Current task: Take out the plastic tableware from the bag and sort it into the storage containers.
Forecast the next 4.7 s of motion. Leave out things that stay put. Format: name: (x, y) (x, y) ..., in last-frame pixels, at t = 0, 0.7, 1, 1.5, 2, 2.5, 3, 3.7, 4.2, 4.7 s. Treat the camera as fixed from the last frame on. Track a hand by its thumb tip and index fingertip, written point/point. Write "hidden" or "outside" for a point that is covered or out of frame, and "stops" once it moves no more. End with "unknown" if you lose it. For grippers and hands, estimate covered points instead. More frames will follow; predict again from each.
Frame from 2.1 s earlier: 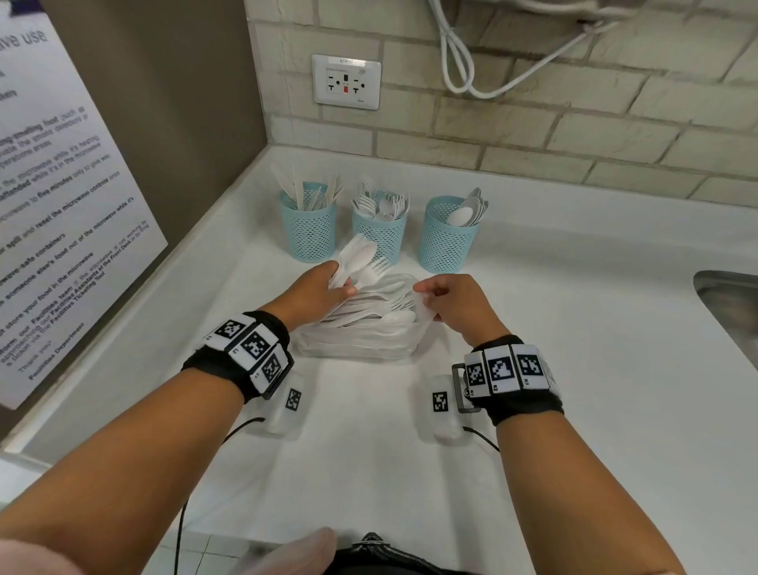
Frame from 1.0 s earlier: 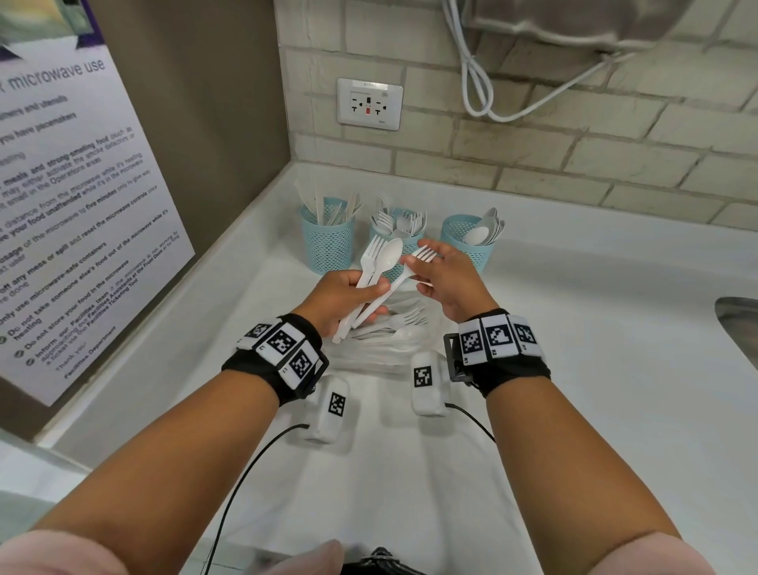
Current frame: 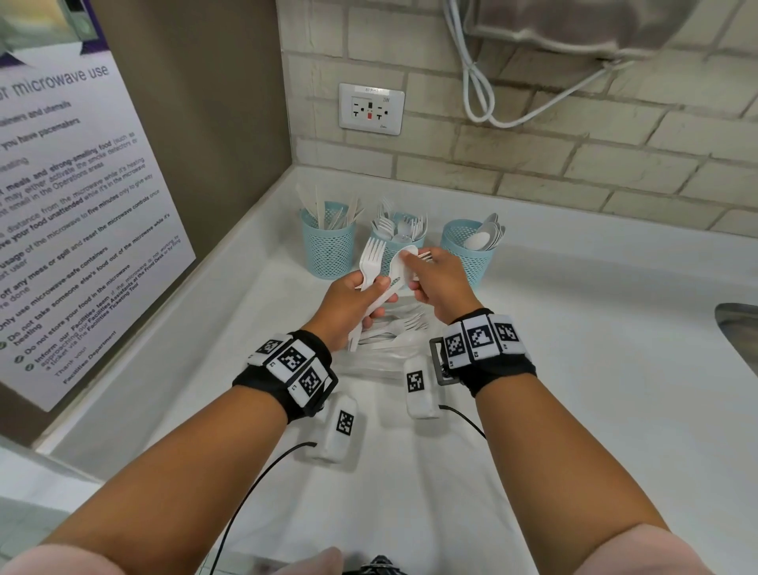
small bunch of white plastic forks: (370, 289) (388, 270) (387, 270) (384, 266) (382, 275) (385, 278) (441, 179) (392, 233) hidden hidden
white plastic spoon: (386, 288) (493, 197) (471, 237) hidden hidden hidden hidden hidden hidden hidden
left hand: (387, 274)/(389, 275) (396, 252)/(404, 263) (399, 261)/(404, 265) (386, 242)/(402, 253) (391, 256)/(401, 262) (387, 255)/(405, 274) (385, 273)/(388, 296) (375, 318)/(375, 304) (374, 316)/(366, 306) (369, 308)/(358, 310)
right hand: (403, 250)/(407, 257) (542, 170)/(533, 174) (490, 215)/(487, 216) (404, 231)/(413, 216) (393, 249)/(394, 239) (393, 248)/(390, 228) (470, 159)/(462, 141) (390, 212)/(391, 216) (416, 290)/(409, 288) (433, 304)/(419, 292)

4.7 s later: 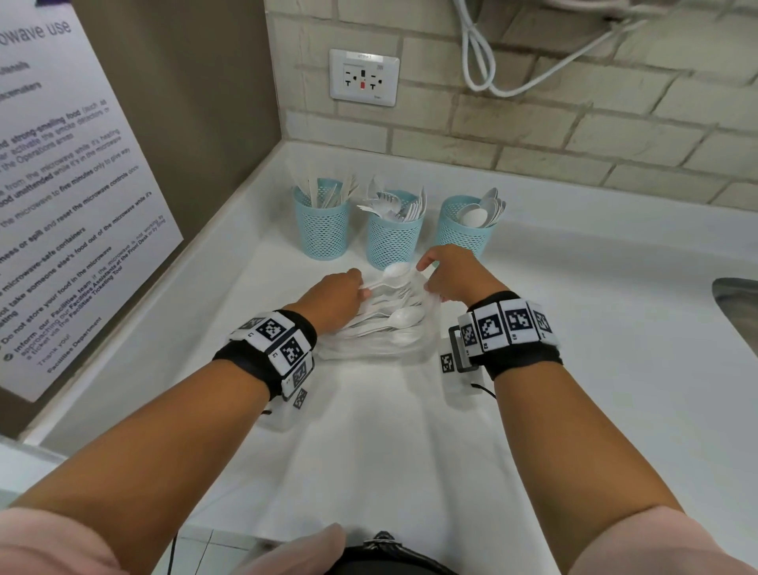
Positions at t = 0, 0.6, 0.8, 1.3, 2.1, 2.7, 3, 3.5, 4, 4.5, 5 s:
bunch of white plastic cutlery: (377, 287) (382, 295) (384, 295) (384, 291) (392, 306) (373, 254) (369, 254) (366, 261) (364, 266) (341, 249) (309, 248)
white plastic knife: hidden hidden hidden hidden hidden hidden hidden (370, 250) (370, 253) (349, 238) (351, 141)
left hand: (366, 288)/(354, 291) (382, 304)/(372, 299) (382, 305)/(372, 296) (376, 294)/(360, 301) (395, 323)/(387, 321) (392, 264)/(381, 274) (391, 246)/(396, 243) (382, 253)/(403, 254) (382, 271)/(394, 260) (363, 253)/(372, 243) (326, 239)/(342, 231)
right hand: (432, 284)/(417, 272) (434, 283)/(417, 279) (434, 282)/(418, 282) (439, 285)/(423, 283) (443, 289)/(426, 285) (420, 261)/(405, 248) (396, 235)/(396, 231) (412, 233)/(402, 226) (397, 223)/(391, 234) (353, 208)/(364, 217) (391, 93)/(391, 99)

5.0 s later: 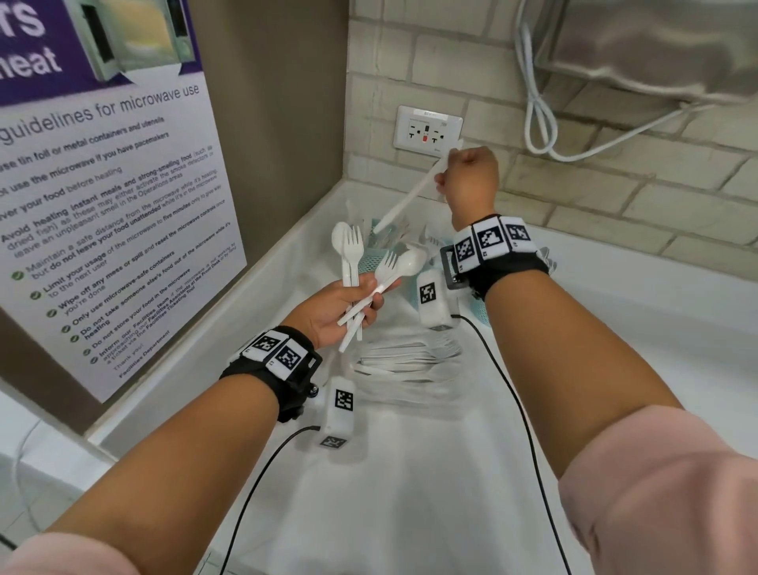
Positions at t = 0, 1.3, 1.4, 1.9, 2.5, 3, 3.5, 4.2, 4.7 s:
bunch of white plastic cutlery: (359, 287) (390, 295) (394, 295) (416, 284) (400, 302) (404, 305) (422, 300) (423, 296) (422, 292)
white plastic knife: (412, 192) (395, 235) stops
pair of white plastic spoons: hidden hidden hidden hidden (426, 295) (468, 271) (531, 252) hidden hidden
left hand: (376, 280)/(392, 274) (409, 292)/(419, 296) (410, 287)/(418, 295) (434, 293)/(422, 299) (425, 285)/(436, 296) (435, 283)/(434, 291) (430, 291)/(443, 289) (440, 285)/(446, 284) (421, 274)/(435, 278)
right hand: (455, 153)/(455, 159) (431, 258)/(428, 263) (432, 255)/(435, 264) (427, 238)/(430, 255) (444, 266)/(444, 240) (498, 246)/(502, 231) (552, 232)/(537, 221) (450, 225)/(469, 221) (443, 263)/(461, 243)

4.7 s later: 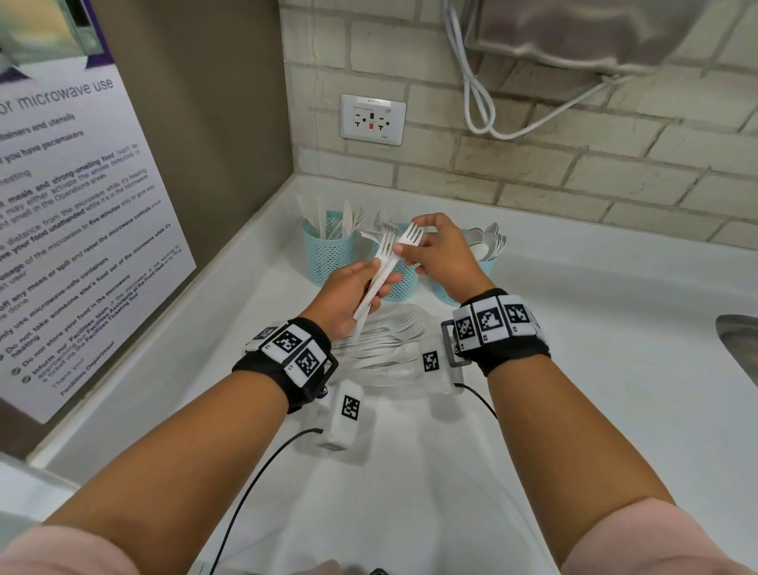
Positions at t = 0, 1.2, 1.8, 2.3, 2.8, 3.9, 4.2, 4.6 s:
bunch of white plastic cutlery: (379, 277) (409, 271) (416, 227) (397, 239) hidden hidden hidden hidden
left hand: (376, 260)/(390, 262) (393, 280)/(403, 289) (372, 333)/(373, 327) (369, 340)/(373, 323) (376, 343)/(370, 321) (374, 333)/(362, 326) (379, 336)/(359, 327) (383, 335)/(368, 331)
right hand: (396, 247)/(411, 225) (425, 247)/(423, 237) (442, 206)/(426, 186) (399, 232)/(391, 230) (413, 291)/(409, 293) (423, 311)/(413, 310) (416, 308)/(415, 309) (426, 300)/(421, 305)

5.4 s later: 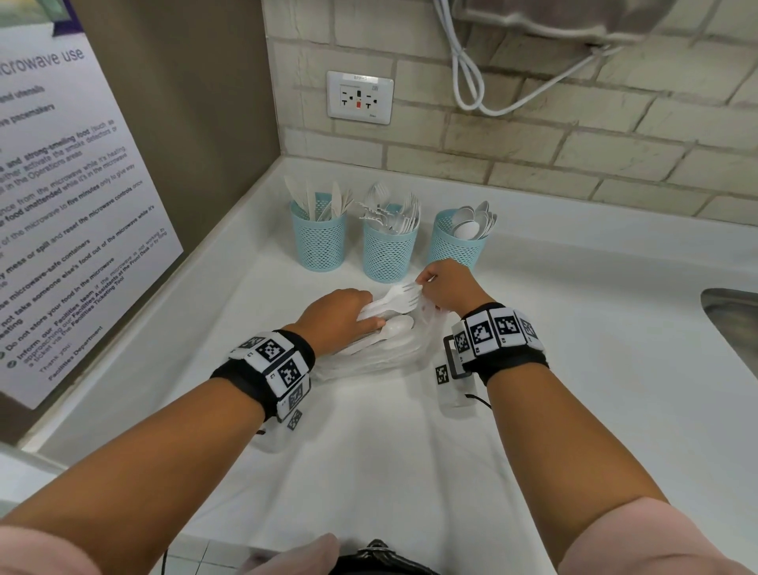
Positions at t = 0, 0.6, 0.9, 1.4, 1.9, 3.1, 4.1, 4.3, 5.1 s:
bunch of mixed white plastic cutlery: (381, 306) (386, 315) (384, 320) (375, 300) (366, 272) (366, 277) (368, 280) (367, 275) (361, 279)
white plastic spoon: hidden hidden hidden hidden (371, 271) (382, 274) (456, 230) hidden hidden
left hand: (386, 320)/(362, 319) (382, 331)/(372, 321) (382, 337)/(373, 316) (381, 310)/(364, 318) (381, 252)/(387, 255) (383, 270)/(391, 277) (385, 278)/(401, 266) (386, 272)/(399, 261) (377, 272)/(396, 269)
right hand: (432, 283)/(417, 284) (428, 283)/(417, 287) (426, 283)/(417, 288) (430, 284)/(419, 288) (392, 238)/(393, 242) (401, 239)/(397, 234) (469, 213)/(460, 208) (450, 193)/(444, 191) (400, 236)/(399, 224)

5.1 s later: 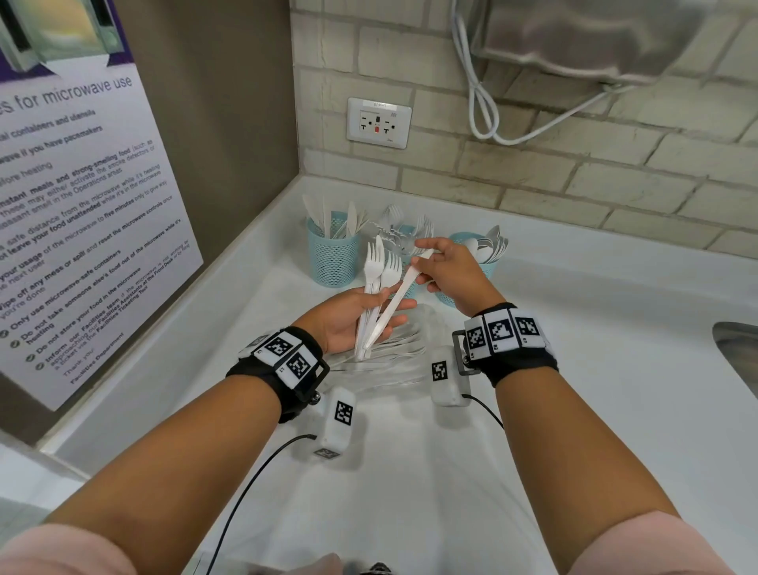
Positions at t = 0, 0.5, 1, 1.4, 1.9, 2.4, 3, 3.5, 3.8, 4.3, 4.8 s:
bunch of mixed white plastic cutlery: (373, 298) (369, 308) (368, 311) (354, 310) (340, 297) (319, 282) (309, 285) (321, 281) (343, 286) (365, 297) (390, 286)
pair of white plastic knives: (396, 300) (388, 316) (386, 314) (393, 283) (382, 264) (364, 202) (330, 223) (334, 224) hidden hidden hidden
left hand: (389, 291)/(408, 290) (389, 312)/(407, 304) (388, 308)/(410, 309) (373, 301)/(386, 304) (359, 288)/(369, 289) (333, 258)/(338, 265) (318, 270)/(326, 268) (330, 253)/(352, 265) (338, 241)/(382, 279) (372, 269)/(389, 292) (393, 281)/(391, 298)
right hand: (412, 258)/(412, 245) (412, 252)/(405, 250) (397, 267)/(395, 266) (425, 245)/(423, 249) (395, 239)/(415, 221) (373, 175)/(389, 147) (338, 203)/(340, 199) (345, 210)/(358, 222) (367, 249)/(371, 263) (394, 262)/(388, 251) (390, 264)/(389, 259)

